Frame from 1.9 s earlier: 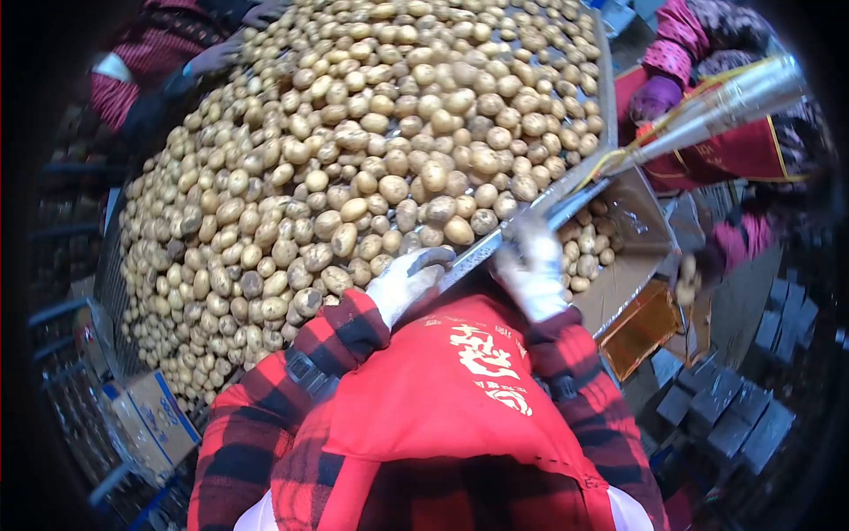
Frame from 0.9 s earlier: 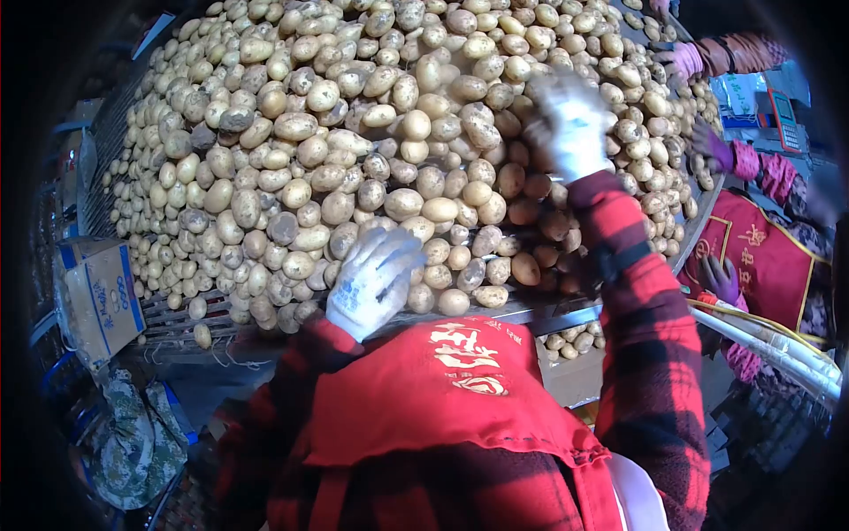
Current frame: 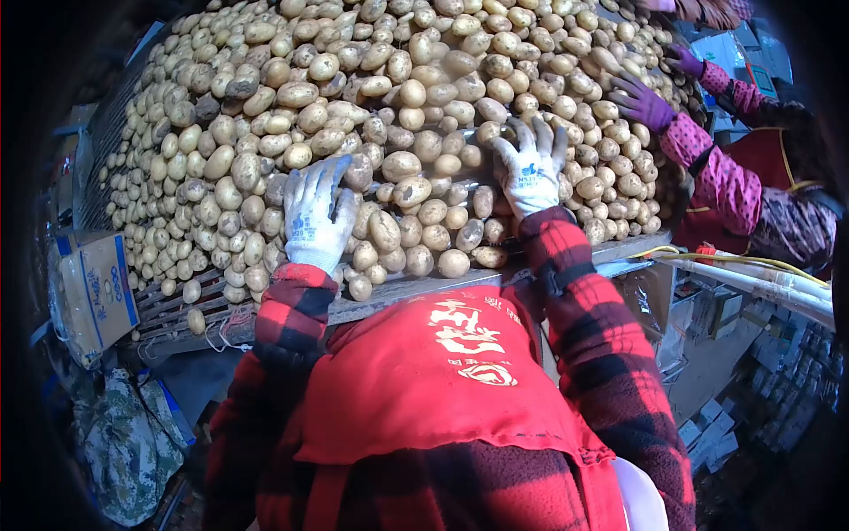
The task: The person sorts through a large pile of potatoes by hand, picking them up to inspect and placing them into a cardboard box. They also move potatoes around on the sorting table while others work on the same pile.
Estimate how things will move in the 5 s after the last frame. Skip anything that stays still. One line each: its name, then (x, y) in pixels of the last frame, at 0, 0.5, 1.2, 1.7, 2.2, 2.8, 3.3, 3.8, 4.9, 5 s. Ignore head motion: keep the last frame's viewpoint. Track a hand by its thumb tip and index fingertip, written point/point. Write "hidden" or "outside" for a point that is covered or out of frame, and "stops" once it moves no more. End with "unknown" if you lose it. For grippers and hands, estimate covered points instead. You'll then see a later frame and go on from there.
handful of small potatoes: hidden hidden (377, 233) (396, 230) (392, 230) (362, 238) (387, 240) (371, 222) (320, 219) (331, 219)
left hand: (345, 193)/(349, 159) (392, 240)/(408, 225) (371, 225)/(389, 214) (399, 197)/(424, 188) (399, 204)/(428, 189) (361, 205)/(385, 223) (376, 205)/(405, 191) (353, 199)/(383, 178) (302, 197)/(330, 169) (312, 196)/(342, 166)
right hand: (502, 156)/(496, 138) (452, 211)/(449, 201) (449, 52)/(444, 44) (437, 126)/(435, 98) (429, 169)/(425, 144) (420, 123)/(411, 113) (402, 117)/(409, 117) (465, 106)/(465, 84) (343, 121)/(340, 120) (350, 126)/(348, 124)

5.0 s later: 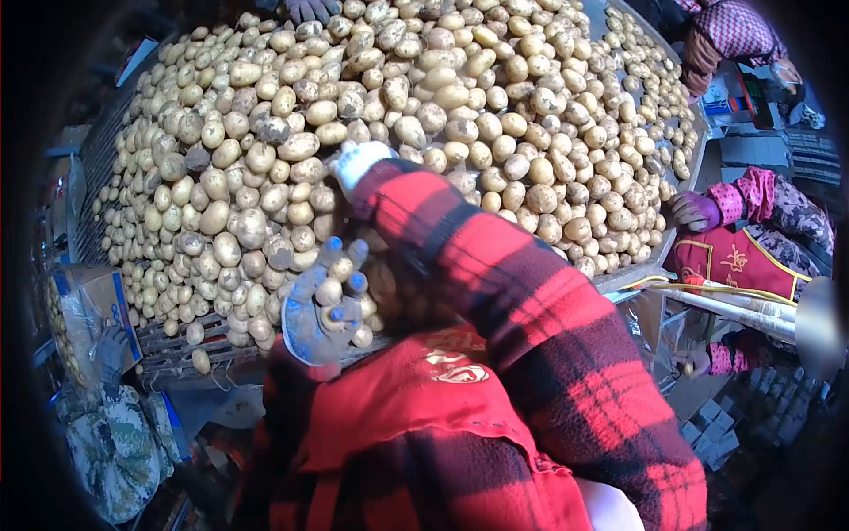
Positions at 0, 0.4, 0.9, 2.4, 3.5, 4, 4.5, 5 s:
handful of small potatoes: (333, 291) (344, 305) (359, 313) (389, 304) (546, 339) (585, 340) hidden hidden
left hand: (312, 268)/(339, 239) (325, 279)/(349, 250) (343, 291)/(365, 261) (376, 275)/(404, 254) (566, 325)/(574, 304) (558, 330)/(591, 315) (519, 339)/(555, 310) (494, 291)/(511, 267)
right hand: (342, 173)/(341, 168) (394, 201)/(379, 173) (445, 239)/(444, 201) (584, 238)/(561, 200) (588, 323)/(567, 312) (598, 332)/(597, 329) (673, 387)/(670, 376) (525, 258)/(547, 224)

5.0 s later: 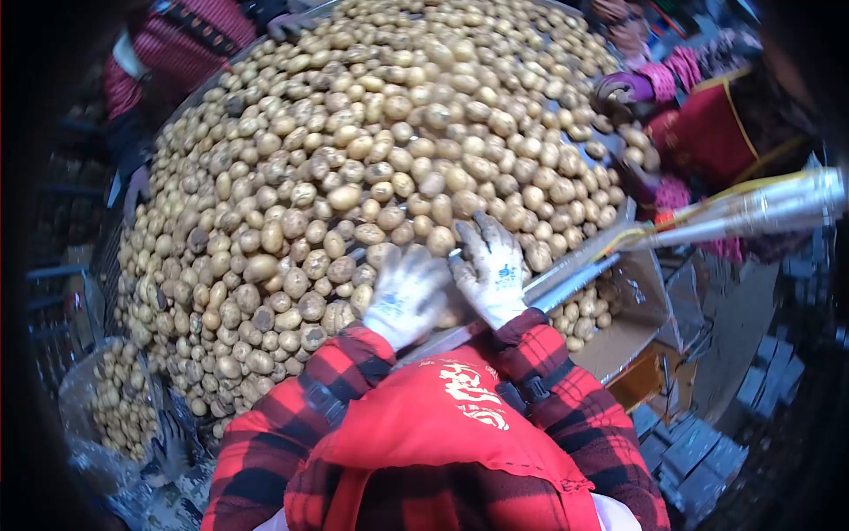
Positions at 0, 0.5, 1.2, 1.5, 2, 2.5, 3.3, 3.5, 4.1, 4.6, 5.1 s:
left hand: (437, 302)/(445, 276) (382, 281)/(372, 244) (390, 280)/(381, 244) (386, 277)/(377, 253) (331, 139)/(311, 119) (269, 131)/(261, 117) (425, 225)/(431, 214) (320, 177)/(319, 151) (372, 245)/(364, 207) (352, 276)/(350, 252) (353, 269)/(354, 244)
right hand: (456, 263)/(459, 224) (417, 146)/(415, 128) (441, 156)/(429, 130) (402, 252)/(381, 224) (367, 153)/(348, 121) (424, 71)/(413, 46) (448, 151)/(443, 134) (395, 155)/(390, 133) (392, 229)/(389, 192) (388, 298)/(372, 259) (395, 141)/(388, 116)

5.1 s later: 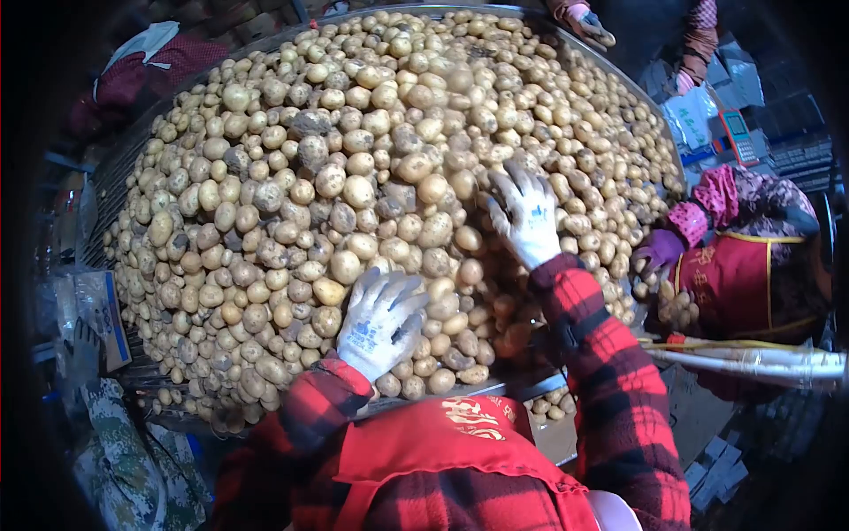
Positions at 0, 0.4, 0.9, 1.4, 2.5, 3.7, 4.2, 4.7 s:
large pale oval potato: hidden hidden hidden hidden (445, 170) (603, 460) hidden hidden
left hand: (414, 320)/(424, 296) (458, 139)/(443, 113) (467, 206)/(449, 204) (388, 209)/(396, 172) (433, 122)/(450, 105) (469, 399)/(491, 388) (463, 406)/(472, 394) (464, 383)/(483, 376)
right hand: (492, 202)/(496, 174) (465, 105)/(479, 85) (474, 161)/(479, 155) (572, 225)/(581, 199) (549, 201)/(542, 169) (622, 461)/(627, 461) (480, 252)/(483, 227) (598, 382)/(589, 361)

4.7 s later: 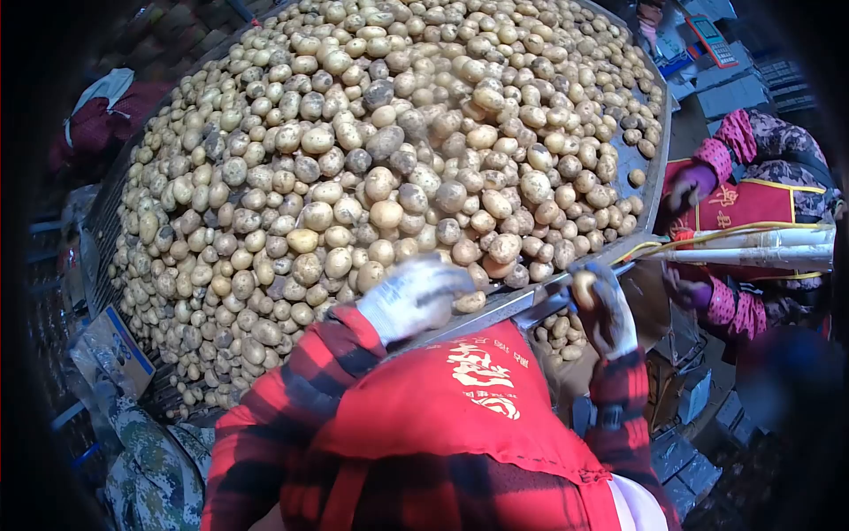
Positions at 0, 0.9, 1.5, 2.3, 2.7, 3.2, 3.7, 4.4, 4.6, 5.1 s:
handful of small round potatoes: hidden hidden hidden (408, 248) (382, 273) (323, 338) (313, 338) (290, 373) (293, 389) (314, 395)
left hand: (445, 301)/(466, 291) (451, 234)/(462, 199) (371, 171)/(403, 167) (407, 218)/(426, 194) (386, 241)/(416, 226) (322, 322)/(335, 285) (286, 303)/(315, 283) (279, 375)/(282, 358) (275, 378)/(281, 358) (302, 381)/(300, 366)
right hand: (602, 285)/(589, 265) (499, 118)/(488, 92) (450, 115)/(452, 102) (443, 92)/(440, 92) (414, 120)/(394, 117) (301, 139)/(288, 127) (258, 224)/(271, 216) (228, 301)/(229, 278) (278, 316)/(266, 290) (265, 343)/(254, 333)

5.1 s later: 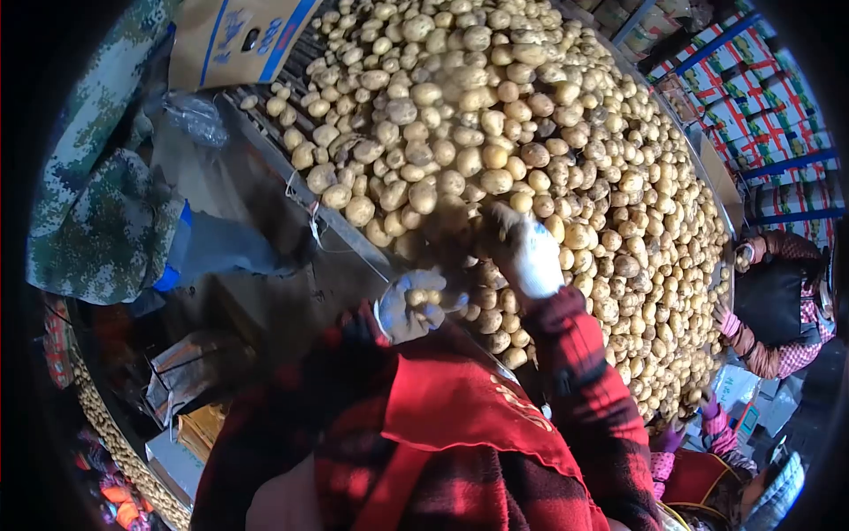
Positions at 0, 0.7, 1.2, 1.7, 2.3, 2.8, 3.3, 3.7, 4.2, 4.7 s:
handful of small round potatoes: (422, 297) (358, 215) (369, 188) (412, 185) (432, 176) (458, 185) (478, 200) (502, 200) (469, 229) (482, 240)
left hand: (437, 280)/(448, 271) (365, 197)/(386, 203) (380, 157)/(406, 159) (438, 152)/(460, 170) (434, 147)/(445, 170) (452, 148)/(490, 160) (475, 165)/(511, 177) (497, 161)/(532, 178) (468, 187)/(503, 199) (479, 197)/(518, 214)
right hand: (482, 233)/(481, 213) (512, 218)/(513, 194) (434, 124)/(440, 110) (509, 154)/(515, 129) (466, 195)/(475, 161) (607, 279)/(620, 266) (564, 210)/(573, 199) (563, 193)/(570, 200) (573, 211)/(575, 209) (641, 334)/(646, 308)

